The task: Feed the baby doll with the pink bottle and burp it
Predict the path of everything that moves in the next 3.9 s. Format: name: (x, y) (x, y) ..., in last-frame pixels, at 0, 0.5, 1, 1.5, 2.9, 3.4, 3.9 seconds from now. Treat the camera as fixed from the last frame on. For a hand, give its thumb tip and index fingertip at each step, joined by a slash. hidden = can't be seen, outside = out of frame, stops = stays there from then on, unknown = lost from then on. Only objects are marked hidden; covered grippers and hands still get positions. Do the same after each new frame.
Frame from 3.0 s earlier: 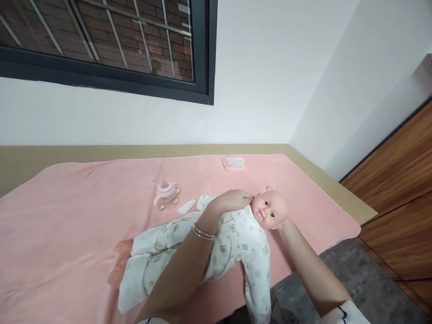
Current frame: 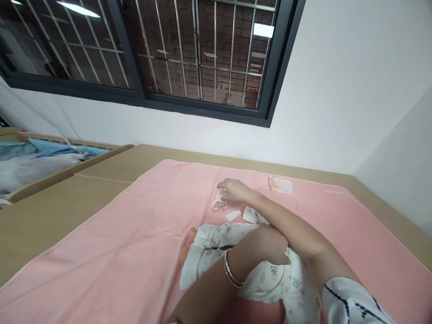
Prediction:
pink baby bottle with handles: (219, 200) (222, 201) (225, 194) (296, 194) (311, 210) stops
left hand: (293, 262)/(288, 250) (285, 259)/(278, 248) (291, 261)/(287, 246) (286, 255)/(287, 241) (282, 242)/(284, 233) (296, 241)/(292, 233) (305, 236)/(304, 226)
right hand: (223, 198)/(217, 189) (227, 202)/(223, 199) (232, 196)/(225, 188) (303, 198)/(297, 192) (339, 217)/(342, 212) (343, 258)/(333, 254) (337, 240)/(322, 224)

